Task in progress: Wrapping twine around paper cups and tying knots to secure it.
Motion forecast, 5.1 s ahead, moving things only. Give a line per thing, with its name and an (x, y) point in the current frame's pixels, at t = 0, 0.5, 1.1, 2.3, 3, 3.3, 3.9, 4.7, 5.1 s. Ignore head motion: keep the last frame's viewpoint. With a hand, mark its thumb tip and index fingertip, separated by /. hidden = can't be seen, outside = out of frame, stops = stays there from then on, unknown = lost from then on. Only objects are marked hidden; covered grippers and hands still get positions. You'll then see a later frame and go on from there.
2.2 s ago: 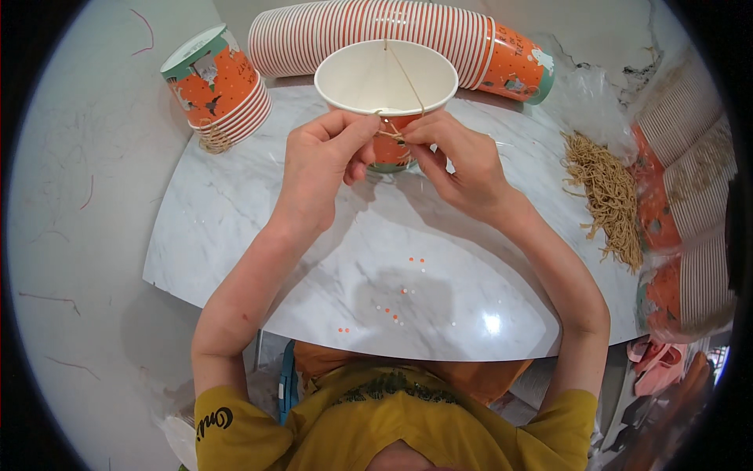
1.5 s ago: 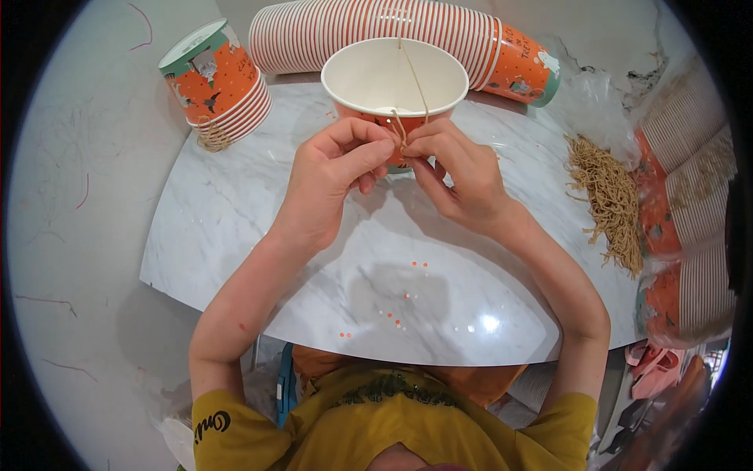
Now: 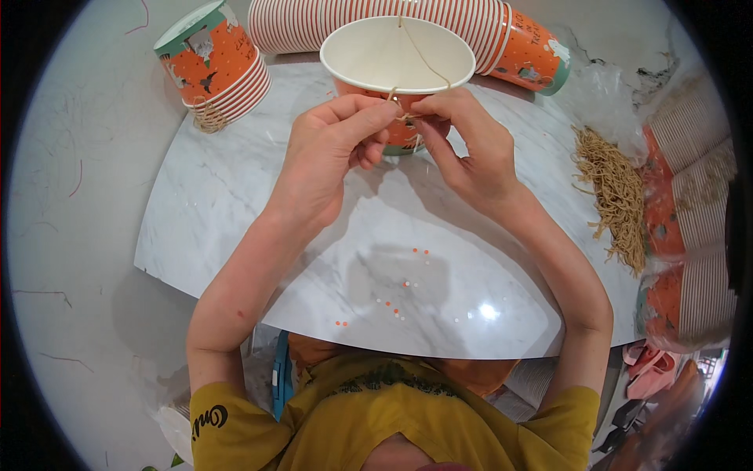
orange paper cup with green base: (398, 78) (399, 78) (402, 83) (408, 85) (406, 89) (411, 96) (411, 91) (402, 90) (409, 88)
piece of tan twine: (414, 110) (411, 113) (406, 121) (394, 132) (392, 136) (393, 148) (391, 137) (381, 144) (386, 136)
left hand: (389, 105)/(395, 118) (383, 102)/(387, 119) (362, 102)/(374, 113) (383, 138)/(383, 149) (380, 127)/(382, 141) (361, 117)/(366, 130) (365, 121)/(364, 133) (360, 115)/(358, 126) (351, 114)/(350, 105)
right hand: (425, 127)/(423, 108) (420, 133)/(423, 124) (411, 139)/(418, 133) (410, 155)/(415, 148) (417, 168)/(404, 142) (429, 188)/(401, 174) (417, 164)/(410, 146) (422, 158)/(393, 142) (422, 160)/(398, 146)

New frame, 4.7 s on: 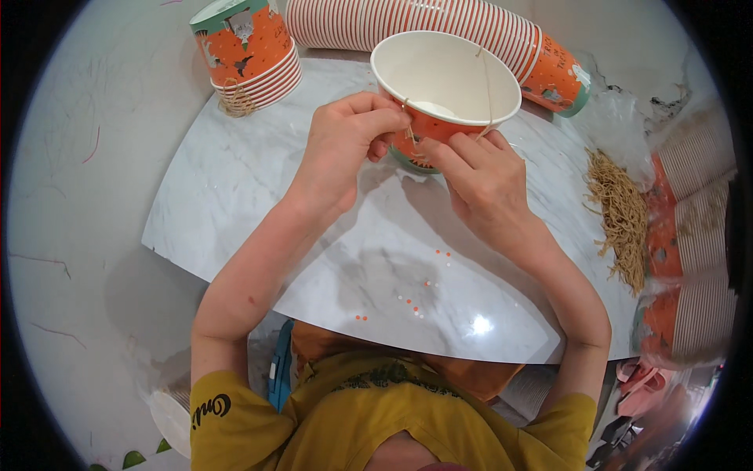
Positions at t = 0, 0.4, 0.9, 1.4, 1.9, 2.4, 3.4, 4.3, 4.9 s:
orange paper cup with green base: (444, 98) (449, 97) (439, 95) (428, 87) (428, 91) (437, 74) (452, 58) (384, 152) (407, 149)
piece of tan twine: (418, 146) (423, 140) (449, 132) (437, 132) (440, 129) (402, 58) hidden hidden hidden
left hand: (402, 116)/(399, 126) (392, 114)/(391, 106) (392, 127)/(409, 99) (386, 119)/(390, 95) (393, 120)/(399, 91) (367, 78)/(365, 80) (378, 103)/(393, 110) (343, 73)/(362, 76) (342, 74)/(349, 63)
right hand: (453, 164)/(430, 146) (453, 166)/(435, 150) (471, 144)/(478, 139) (488, 144)/(503, 142) outside/(493, 396) (448, 418)/(454, 336) (492, 119)/(468, 111) (477, 123)/(463, 133) (472, 128)/(460, 136)

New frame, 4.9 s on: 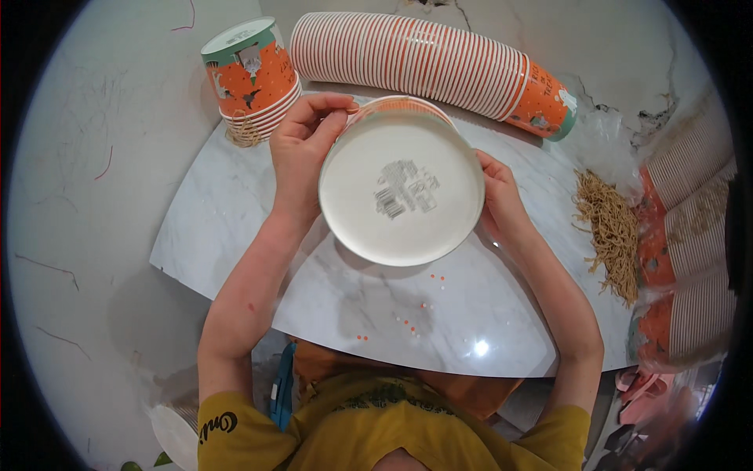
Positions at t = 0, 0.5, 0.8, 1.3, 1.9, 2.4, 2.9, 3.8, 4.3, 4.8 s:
orange paper cup with green base: (401, 181) (409, 152) (427, 147) (415, 165) (398, 163) (395, 166) (393, 169) (414, 169) (389, 143) (382, 143)
piece of tan twine: hidden (387, 232) (380, 224) (391, 110) hidden hidden hidden (443, 162) hidden hidden
left hand: (341, 113)/(348, 103) (347, 114)/(356, 115) (355, 110)/(366, 104) (351, 135)/(361, 117) (306, 96)/(316, 93) (312, 101)/(320, 100) (307, 101)/(318, 100) (416, 245)/(410, 217) (425, 242)/(423, 223) (406, 249)/(423, 231)
right hand: (462, 159)/(451, 167) (461, 177)/(448, 182) (457, 172)/(442, 168) (475, 141)/(450, 145) (502, 144)/(473, 118) (478, 163)/(464, 129) (472, 169)/(460, 133) (479, 118)/(456, 115) (461, 115)/(453, 117) (456, 125)/(448, 126)

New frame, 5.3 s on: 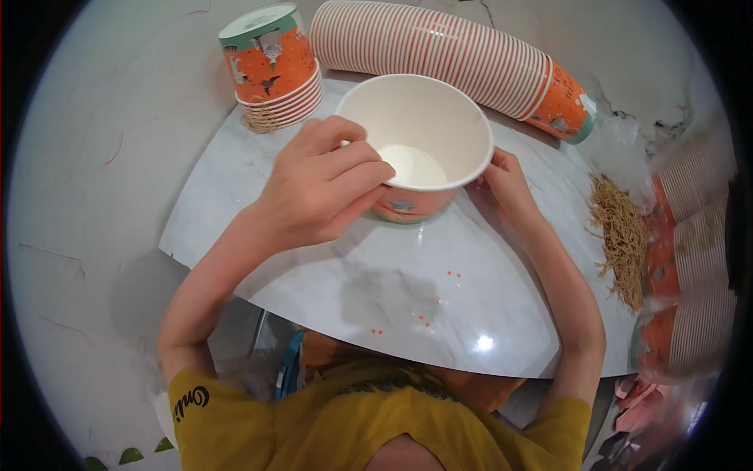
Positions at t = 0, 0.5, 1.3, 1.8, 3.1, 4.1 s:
orange paper cup with green base: (414, 147) (419, 101) (307, 33) (286, 24) (246, 42) (265, 45)
piece of tan twine: hidden (410, 145) (293, 61) (234, 77) (242, 80) (250, 90)
left hand: (358, 186)/(385, 164) (358, 107)/(354, 101) (242, 68)/(261, 68) (229, 69)/(243, 63) (222, 84)/(231, 79) (237, 89)/(239, 85)
right hand: (469, 156)/(461, 159) (468, 162)/(458, 160) (378, 92)/(401, 53) (340, 54)/(339, 27) (245, 7)/(252, 6) (309, 50)/(332, 25)

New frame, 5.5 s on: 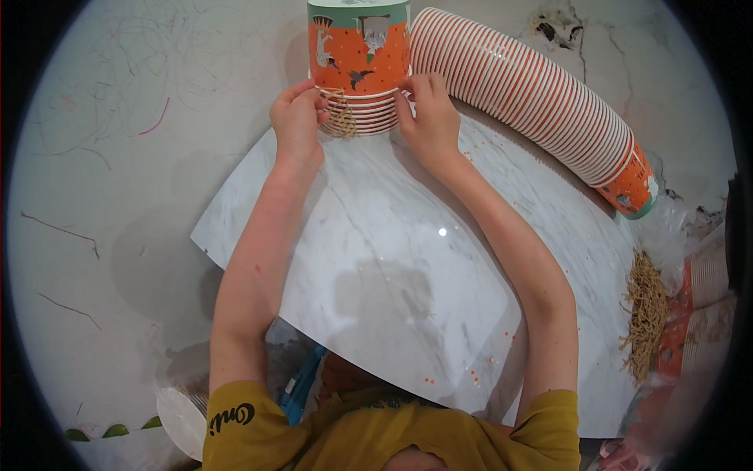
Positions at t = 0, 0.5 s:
right hand: (404, 96)/(409, 85) (392, 107)/(393, 97)

